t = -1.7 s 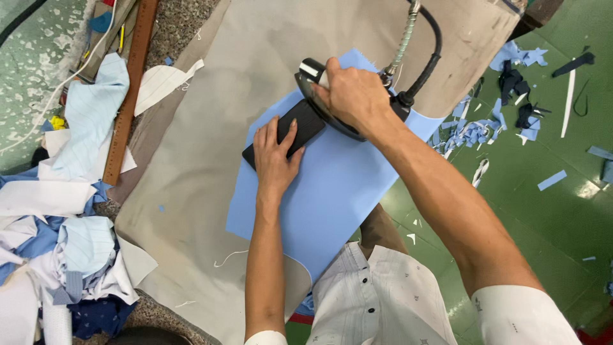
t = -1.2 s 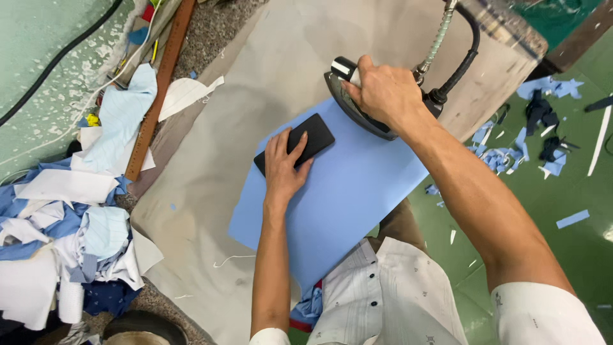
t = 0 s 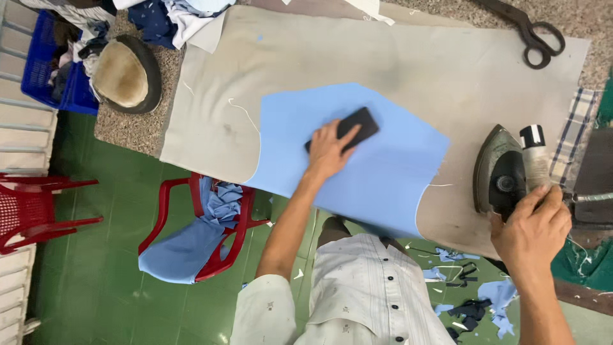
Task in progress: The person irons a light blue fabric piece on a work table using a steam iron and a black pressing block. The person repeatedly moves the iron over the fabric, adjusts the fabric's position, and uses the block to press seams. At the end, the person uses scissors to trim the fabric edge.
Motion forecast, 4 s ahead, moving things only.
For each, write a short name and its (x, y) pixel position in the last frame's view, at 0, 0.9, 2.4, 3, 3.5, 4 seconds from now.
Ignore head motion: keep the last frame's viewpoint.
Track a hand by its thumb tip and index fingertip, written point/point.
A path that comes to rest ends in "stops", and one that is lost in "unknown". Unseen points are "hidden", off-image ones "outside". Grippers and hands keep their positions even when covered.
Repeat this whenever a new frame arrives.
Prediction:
steam iron: (511, 177) (427, 122) (296, 44) (361, 120) (457, 161) (562, 219)
black pressing block: (343, 133) (354, 186) (273, 113) (287, 102) (379, 119) (466, 151)
left hand: (355, 147)/(359, 125) (367, 200)/(372, 178) (289, 127)/(282, 104) (289, 123)/(302, 90) (370, 140)/(395, 108) (458, 172)/(471, 144)
right hand: (496, 212)/(543, 187) (407, 125)/(414, 98) (260, 59)/(272, 37) (333, 105)/(355, 99) (446, 137)/(462, 143) (590, 200)/(600, 209)

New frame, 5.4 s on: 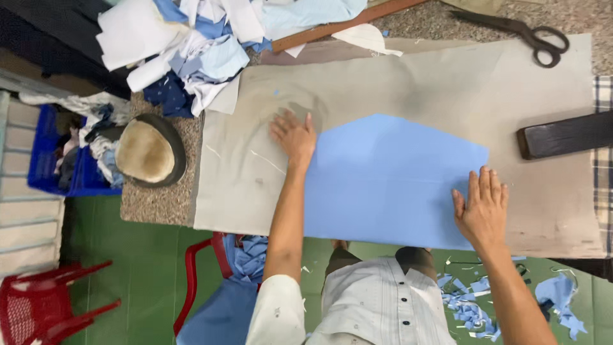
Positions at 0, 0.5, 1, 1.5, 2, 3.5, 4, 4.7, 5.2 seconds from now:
light blue fabric piece: (388, 182) (388, 182) (378, 189) (375, 188) (377, 190) (364, 49) (365, 119) (371, 141) (371, 148)
left hand: (308, 116)/(283, 110) (314, 143)/(301, 129) (405, 184)/(408, 161) (397, 176)/(401, 154) (314, 144)/(304, 130) (168, 64)/(161, 57) (286, 197)/(295, 195) (333, 228)/(329, 211) (293, 173)/(278, 158)
right hand: (457, 193)/(473, 173) (452, 191)/(467, 176) (420, 174)/(422, 159) (405, 177)/(405, 164) (432, 150)/(439, 134) unknown

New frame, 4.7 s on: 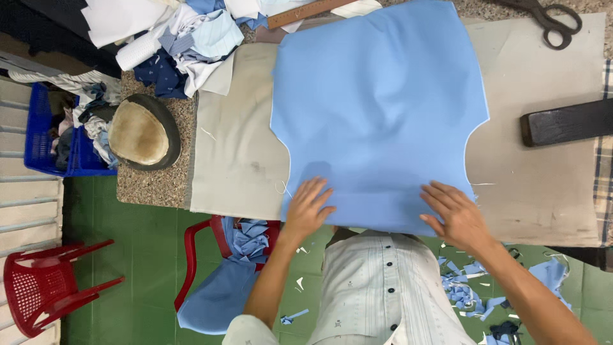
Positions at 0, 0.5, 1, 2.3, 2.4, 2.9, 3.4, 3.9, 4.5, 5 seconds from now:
steam iron: outside outside outside outside outside outside outside (575, 158) (543, 140) (550, 143)
black pressing block: (571, 123) (571, 123) (571, 123) (571, 123) (571, 123) (571, 123) (570, 123) (415, 147) (472, 165) (473, 175)
light blue fabric piece: (378, 120) (378, 127) (378, 122) (366, 116) (369, 117) (377, 110) (367, 105) stops
left hand: (336, 210)/(332, 192) (296, 152)/(281, 136) (318, 140)/(308, 120) (333, 165)/(325, 143) (341, 170)/(335, 147) (396, 150)/(385, 130) (571, 148)/(580, 115) (427, 166)/(423, 140) (488, 189)/(472, 162) (446, 207)/(429, 178)
right hand: (418, 218)/(418, 196) (455, 128)/(478, 108) (426, 125)/(441, 108) (382, 157)/(392, 138) (368, 165)/(375, 146) (498, 168)/(507, 153) outside outside (564, 131)/(597, 106) (566, 135)/(582, 108)

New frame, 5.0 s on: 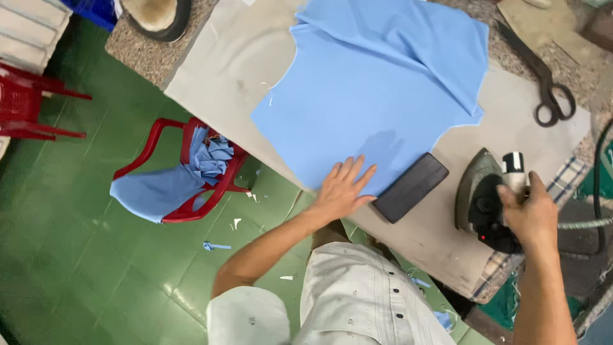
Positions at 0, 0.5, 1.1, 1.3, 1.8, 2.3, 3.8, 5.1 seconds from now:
steam iron: (490, 199) (416, 122) (353, 131) (342, 121) (323, 109) (321, 106) (305, 106) (280, 92)
black pressing block: (411, 187) (411, 187) (411, 187) (411, 187) (411, 187) (397, 181) (354, 141) (328, 121)
left hand: (374, 197)/(373, 165) (201, 64)/(182, 59) (306, 116)/(300, 94) (294, 108)/(285, 89) (321, 136)/(320, 129) (423, 182)/(430, 178) (364, 152)/(366, 145) (343, 137)/(348, 111)
right hand: (500, 191)/(526, 177) (394, 105)/(411, 82) (324, 114)/(346, 107) (311, 104)/(334, 95) (291, 93)/(313, 84) (289, 88)/(305, 81) (270, 93)/(289, 83) (243, 81)/(256, 60)

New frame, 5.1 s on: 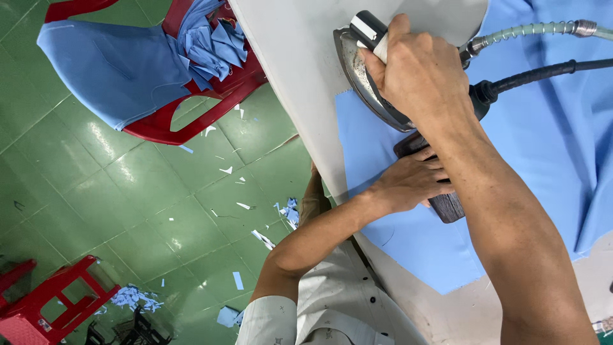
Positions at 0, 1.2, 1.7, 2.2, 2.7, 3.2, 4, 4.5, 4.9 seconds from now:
steam iron: (388, 77) (365, 43) (359, 27) outside (544, 291) outside (540, 323) (509, 330) (512, 329)
black pressing block: (433, 177) (432, 167) (435, 166) (433, 123) (405, 85) (500, 225) (523, 237) (518, 235) (472, 204)
left hand: (429, 198)/(467, 185) (427, 188)/(468, 177) (429, 183)/(471, 176) (429, 142)/(459, 131) (405, 116)/(440, 88) (486, 245)/(518, 236) (512, 260)/(539, 248) (504, 254)/(538, 245) (469, 227)/(499, 213)
right hand: (364, 52)/(407, 26) (350, 29)/outside (342, 11)/outside outside (562, 285)/(588, 299) outside (561, 318)/(566, 325) (531, 328)/(536, 337) (534, 328)/(539, 335)

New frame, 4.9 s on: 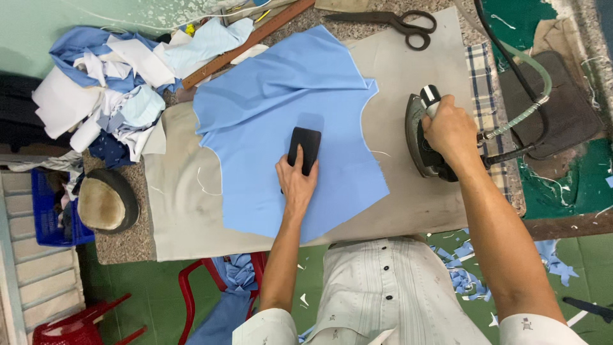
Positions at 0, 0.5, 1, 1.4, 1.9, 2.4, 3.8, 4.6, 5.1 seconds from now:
steam iron: (431, 136) (431, 134) (434, 133) (397, 149) (311, 170) (350, 154) (376, 153) (437, 150) (434, 156)
black pressing block: (302, 158) (365, 156) (316, 166) (281, 171) (279, 182) (298, 179) (318, 172) (355, 152) (357, 166)
left hand: (317, 162)/(303, 146) (380, 171)/(370, 148) (329, 179)/(325, 158) (287, 184)/(288, 165) (280, 199)/(284, 181) (299, 195)/(302, 177) (321, 187)/(325, 167) (361, 169)/(363, 146) (365, 182)/(363, 159)
right hand: (427, 119)/(443, 113) (422, 115)/(445, 108) (460, 164)/(458, 126) (387, 130)/(405, 119) (302, 157)/(321, 159) (350, 133)/(368, 145) (372, 124)/(392, 135) (434, 176)/(457, 141) (432, 137)/(455, 136)

